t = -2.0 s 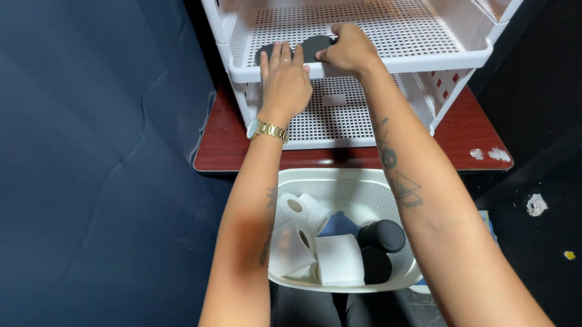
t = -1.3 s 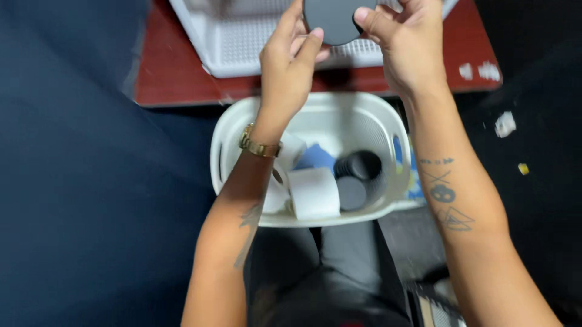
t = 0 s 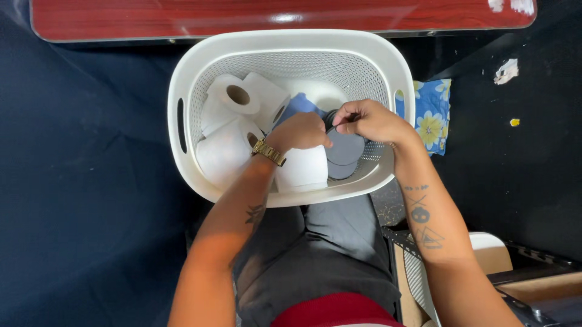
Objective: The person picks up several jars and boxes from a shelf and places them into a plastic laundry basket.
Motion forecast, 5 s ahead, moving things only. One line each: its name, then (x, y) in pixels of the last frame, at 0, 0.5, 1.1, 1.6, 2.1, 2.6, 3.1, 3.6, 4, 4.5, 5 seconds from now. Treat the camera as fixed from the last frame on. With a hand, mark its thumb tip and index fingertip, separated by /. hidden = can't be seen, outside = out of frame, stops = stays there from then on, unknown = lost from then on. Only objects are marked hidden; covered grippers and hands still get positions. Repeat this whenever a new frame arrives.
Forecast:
dark gray round disc: (344, 147) (343, 158) (344, 161) stops
left hand: (329, 143)/(318, 143) (331, 148)/(320, 152) (334, 151)/(324, 152) (332, 150)/(322, 150) (328, 148)/(321, 150) (325, 145)/(320, 148) (321, 112)/(330, 114) (321, 82)/(330, 72) outside outside outside
right hand: (338, 130)/(334, 126) (337, 140)/(333, 136) (338, 146)/(332, 142) (336, 147)/(330, 146) (335, 148)/(328, 146) (335, 146)/(326, 145) (341, 113)/(329, 114) (331, 95)/(324, 94) outside outside outside

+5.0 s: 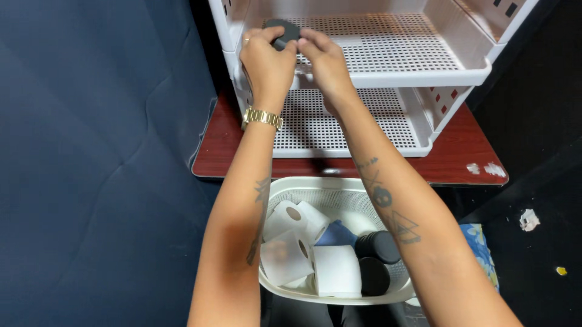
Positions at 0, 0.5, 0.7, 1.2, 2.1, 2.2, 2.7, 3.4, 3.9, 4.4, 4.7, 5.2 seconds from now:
dark gray round disc: (282, 33) (370, 169) (383, 216) (384, 246) (387, 253) (388, 254) (388, 254) (386, 253) hidden hidden hidden hidden
left hand: (293, 42)/(283, 30) (366, 182)/(351, 147) (377, 214)/(374, 198) (375, 240)/(371, 231) (372, 247)/(372, 241) (373, 245)/(374, 238) (376, 243)/(376, 240) (372, 244)/(374, 244) (348, 217)/(351, 202) (353, 236)/(350, 226) (340, 232)/(340, 223) (345, 239)/(342, 229)
right hand: (301, 43)/(301, 30) (376, 171)/(375, 149) (388, 215)/(386, 199) (392, 240)/(386, 229) (396, 256)/(389, 239) (398, 256)/(390, 240) (402, 281)/(382, 238) (402, 283)/(382, 239) (359, 229)/(348, 203) (355, 241)/(350, 232) (354, 236)/(348, 220) (352, 245)/(346, 225)

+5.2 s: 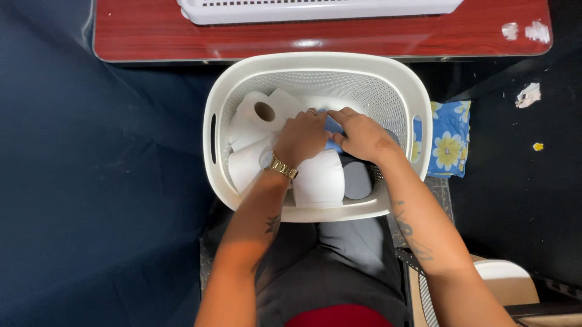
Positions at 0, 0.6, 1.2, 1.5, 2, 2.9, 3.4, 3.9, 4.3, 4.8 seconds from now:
pink Earl Grey tea box: hidden hidden hidden hidden hidden hidden hidden outside (347, 74) (341, 82)
left hand: (327, 130)/(324, 118) (330, 117)/(328, 99) (325, 118)/(322, 101) (332, 102)/(327, 81) (354, 19)/outside unknown
right hand: (335, 137)/(328, 113) (338, 119)/(333, 96) (341, 134)/(337, 115) (346, 115)/(343, 96) (355, 38)/(347, 0) unknown

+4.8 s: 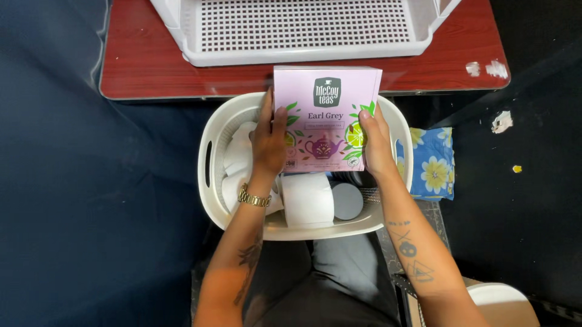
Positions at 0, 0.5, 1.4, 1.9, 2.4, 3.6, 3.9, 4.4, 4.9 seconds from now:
pink Earl Grey tea box: (326, 119) (337, 114) (350, 123) (345, 130) (330, 147) (329, 145) (324, 146) (325, 146) (320, 144)
left hand: (281, 103)/(271, 82) (297, 111)/(285, 84) (301, 133)/(303, 119) (290, 139)/(299, 141) (279, 147)/(290, 149) (303, 139)/(305, 130) (306, 139)/(312, 133) (309, 145)/(312, 134) (315, 141)/(315, 126)
right hand: (362, 113)/(357, 91) (366, 114)/(375, 91) (384, 115)/(380, 108) (378, 113)/(376, 103) (360, 130)/(360, 116) (357, 128)/(354, 106) (335, 133)/(331, 112) (335, 141)/(325, 124) (334, 126)/(323, 104)

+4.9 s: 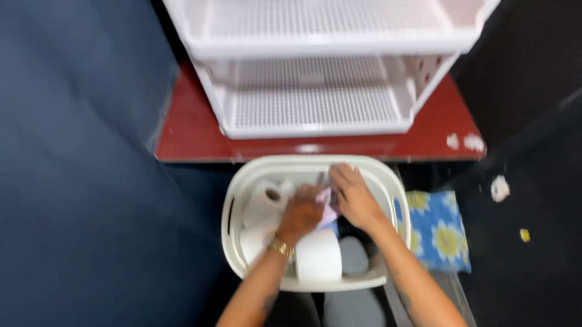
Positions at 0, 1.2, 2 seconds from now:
pink Earl Grey tea box: (327, 204) (326, 233) (326, 233)
white Jaf Tea box: hidden outside (329, 171)

